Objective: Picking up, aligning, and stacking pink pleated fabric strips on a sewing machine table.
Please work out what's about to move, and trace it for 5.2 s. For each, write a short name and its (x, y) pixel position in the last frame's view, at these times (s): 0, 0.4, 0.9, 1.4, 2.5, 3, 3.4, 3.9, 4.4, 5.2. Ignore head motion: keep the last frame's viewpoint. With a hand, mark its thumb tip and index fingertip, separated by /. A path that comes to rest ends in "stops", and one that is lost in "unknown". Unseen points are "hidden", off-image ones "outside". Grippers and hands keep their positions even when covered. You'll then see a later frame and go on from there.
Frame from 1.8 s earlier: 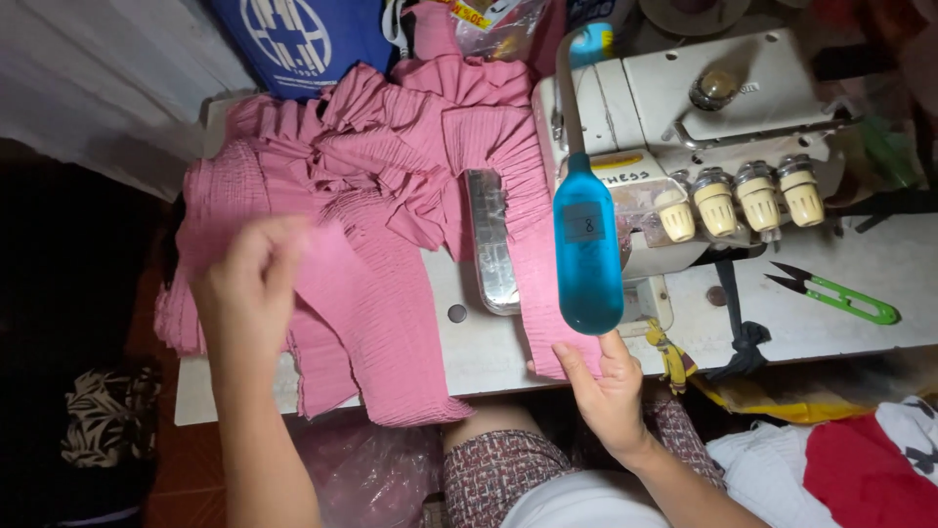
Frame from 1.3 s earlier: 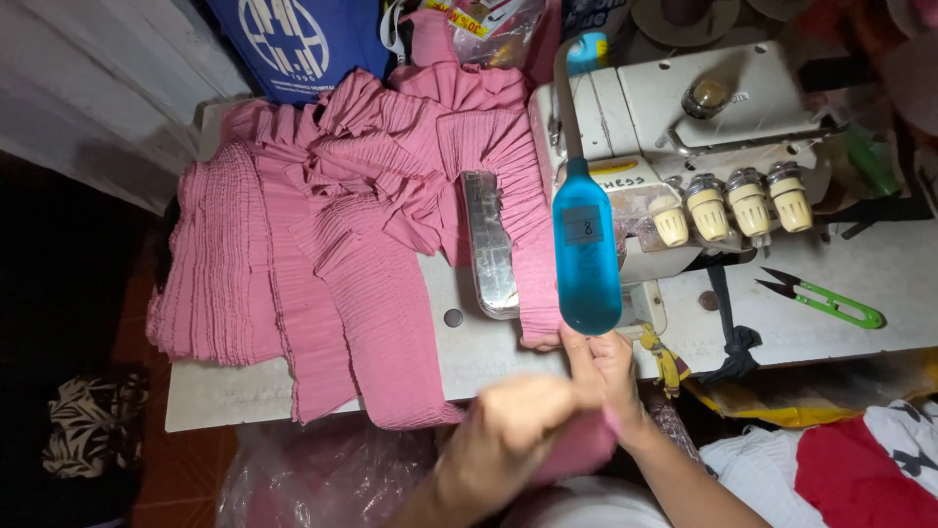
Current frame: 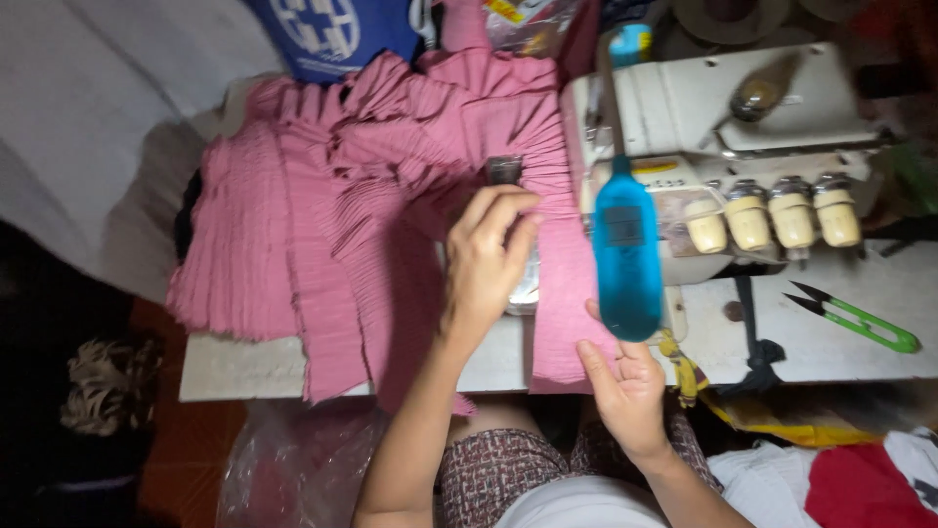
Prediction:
pink pleated fabric strip: (564, 301) (556, 300) (562, 301) (562, 296) (570, 264) (567, 235) (550, 202) (564, 188) stops
pink pleated fabric strip: hidden (398, 294) (382, 270) (449, 355) (366, 263) (365, 266) (353, 272) (558, 440) (575, 365) (557, 309)
left hand: (529, 213)/(534, 204) (322, 205)/(319, 183) (283, 193)/(276, 183) (506, 417)/(515, 380) (247, 120)/(248, 118) (250, 133)/(231, 145) (228, 112)/(204, 144) (618, 423)/(568, 409) (557, 276)/(558, 300) (539, 219)/(543, 210)
right hand: (582, 348)/(594, 311) (574, 346)/(585, 306) (576, 347)/(587, 306) (576, 353)/(590, 307) (573, 335)/(574, 315) (563, 314)/(539, 328) (553, 326)/(573, 263) (534, 464)/(515, 461) (582, 381)/(569, 345) (582, 355)/(576, 329)

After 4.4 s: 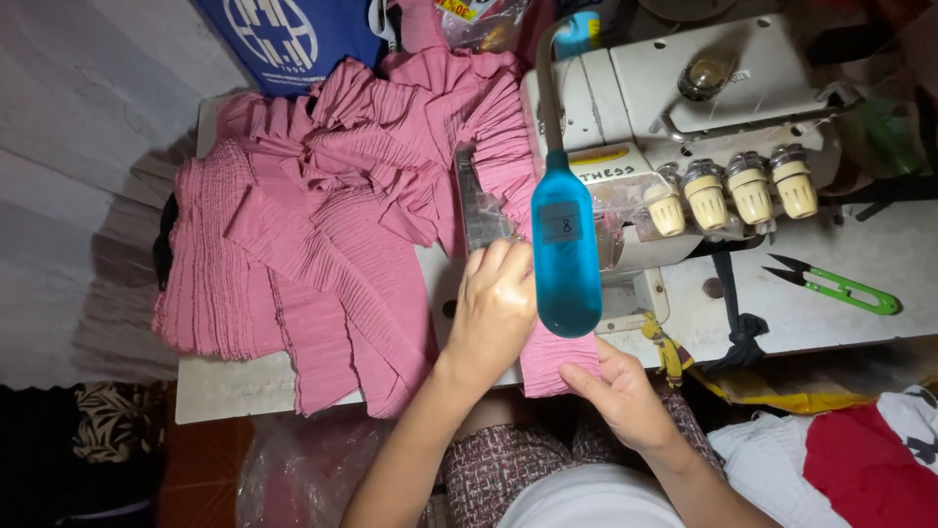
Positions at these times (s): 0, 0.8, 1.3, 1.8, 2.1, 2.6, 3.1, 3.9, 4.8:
pink pleated fabric strip: (554, 355) (535, 301) (536, 308) (535, 318) (538, 322) (539, 321) (540, 303) (513, 199) (513, 199)
pink pleated fabric strip: (337, 279) (337, 279) (344, 286) (344, 292) (423, 347) (563, 441) (604, 441) (559, 359) (541, 301)
left hand: (527, 269)/(528, 292) (506, 213)/(509, 203) (272, 213)/(241, 194) (210, 228)/(224, 217) (445, 388)/(436, 386) (592, 493)/(580, 499) (581, 427)/(603, 428) (563, 288)/(560, 284) (543, 222)/(539, 219)
right hand: (564, 370)/(549, 336) (562, 345)/(555, 319) (546, 352)/(544, 317) (558, 370)/(590, 320) (563, 365)/(580, 322) (564, 357)/(579, 315) (571, 332)/(575, 300) (600, 308)/(605, 267) (568, 317)/(572, 303)

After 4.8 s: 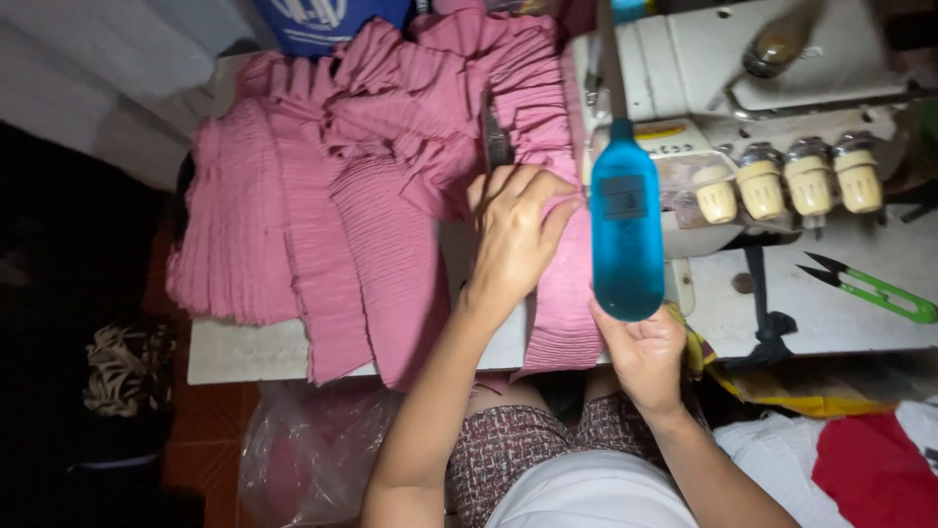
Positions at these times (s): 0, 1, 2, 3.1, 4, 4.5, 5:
pink pleated fabric strip: (564, 286) (553, 305) (565, 303) (565, 264) (538, 132) (538, 132) hidden
pink pleated fabric strip: (393, 271) (399, 271) (362, 295) (604, 385) (580, 336) (564, 282) (562, 294)
left hand: (575, 204)/(571, 201) (361, 182)/(358, 182) (311, 284)/(325, 267) (592, 370)/(611, 313) (590, 227)/(580, 216) (438, 165)/(440, 153) (353, 151)/(358, 116)
right hand: (591, 305)/(596, 290) (585, 309)/(579, 288) (587, 319)/(593, 285) (586, 309)/(582, 294) (609, 305)/(644, 250) (580, 313)/(579, 292) (577, 317)/(575, 295)

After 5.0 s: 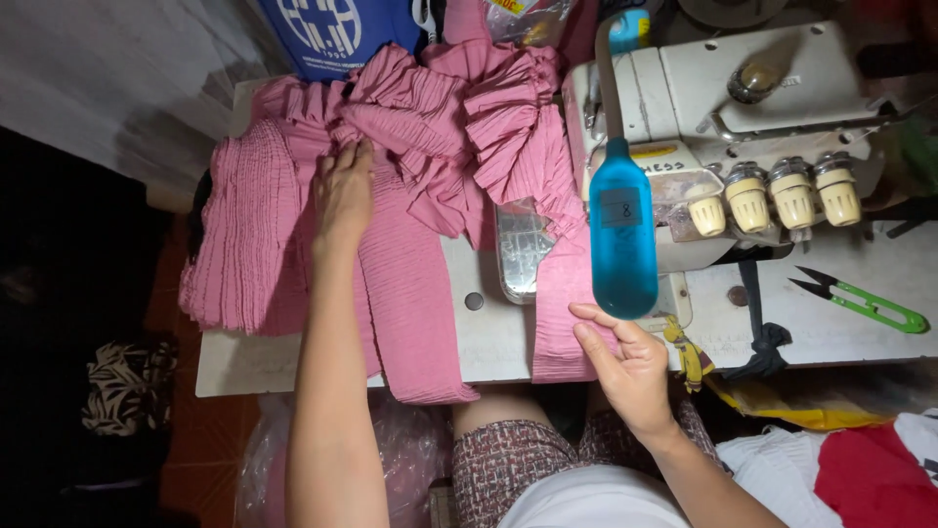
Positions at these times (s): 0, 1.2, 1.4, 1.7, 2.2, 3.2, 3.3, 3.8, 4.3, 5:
pink pleated fabric strip: (564, 308) (567, 316) (564, 312) (565, 316) (566, 287) (552, 174) (552, 174) (552, 174) hidden hidden
pink pleated fabric strip: (407, 286) (374, 259) (392, 260) (406, 289) (594, 427) (582, 354) (579, 359) (567, 306) (567, 279) (561, 265)
bunched chain of sewn pink strips: (491, 110) (491, 110) (491, 110) (491, 110) (491, 110) (491, 110) (491, 110) (491, 110) (509, 118) (475, 91)
left hand: (362, 173)/(367, 140) (276, 129)/(275, 132) (308, 180)/(285, 182) (417, 310)/(388, 313) (607, 420)/(599, 405) (598, 273)/(594, 268) (598, 271)/(592, 269) (572, 224)/(563, 226) (504, 120)/(495, 101) (341, 201)/(349, 193)
right hand: (579, 331)/(576, 309) (578, 327)/(583, 290) (581, 328)/(588, 290) (580, 331)/(586, 295) (584, 328)/(591, 306) (600, 335)/(633, 287) (600, 335)/(630, 286) (609, 329)/(635, 291) (578, 345)/(576, 313) (570, 340)/(578, 302)

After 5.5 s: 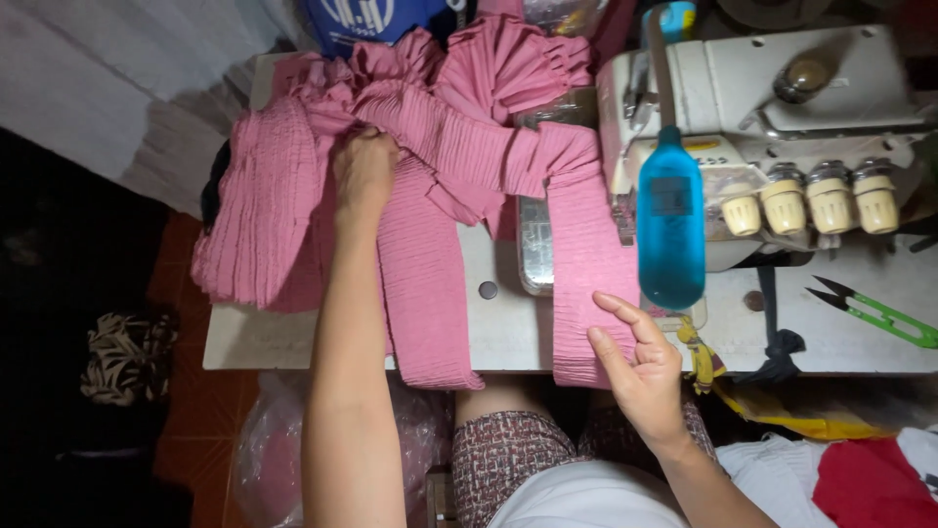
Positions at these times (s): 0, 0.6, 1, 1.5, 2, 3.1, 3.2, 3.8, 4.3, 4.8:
pink pleated fabric strip: (589, 261) (585, 253) (586, 249) (585, 225) (568, 133) (568, 133) (568, 133) (568, 133) hidden hidden
pink pleated fabric strip: (422, 271) (423, 245) (428, 271) (446, 278) (487, 329) (590, 301) (586, 291) (593, 285) (583, 307) (581, 301)
pink pleated fabric strip: hidden hidden hidden hidden hidden (432, 261) (432, 261) (432, 261) (434, 251) (450, 284)
left hand: (394, 154)/(393, 152) (346, 144)/(332, 142) (389, 204)/(374, 204) (445, 268)/(442, 238) (630, 374)/(603, 367) (593, 220)/(589, 214) (565, 196)/(561, 195) (390, 153)/(382, 134) (369, 132)/(361, 127) (414, 284)/(421, 282)
right hand: (595, 331)/(602, 295) (597, 329)/(618, 285) (602, 324)/(617, 281) (599, 298)/(599, 287) (622, 292)/(582, 301) (600, 339)/(596, 320) (594, 340)/(590, 320) (591, 342)/(583, 328) (597, 336)/(590, 316) (598, 348)/(600, 317)

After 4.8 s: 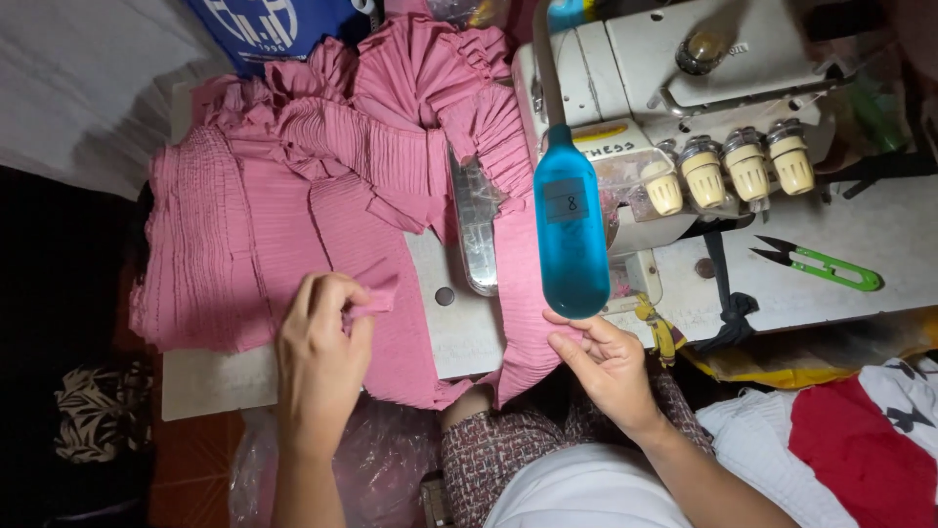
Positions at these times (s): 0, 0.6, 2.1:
pink pleated fabric strip: (523, 301) (525, 280) (512, 177)
pink pleated fabric strip: (378, 308) (429, 422) (547, 341)
left hand: (353, 308)/(358, 306) (412, 461)/(396, 460) (548, 261)/(545, 263)
right hand: (552, 343)/(551, 311) (555, 336)/(554, 308) (569, 316)/(598, 260)

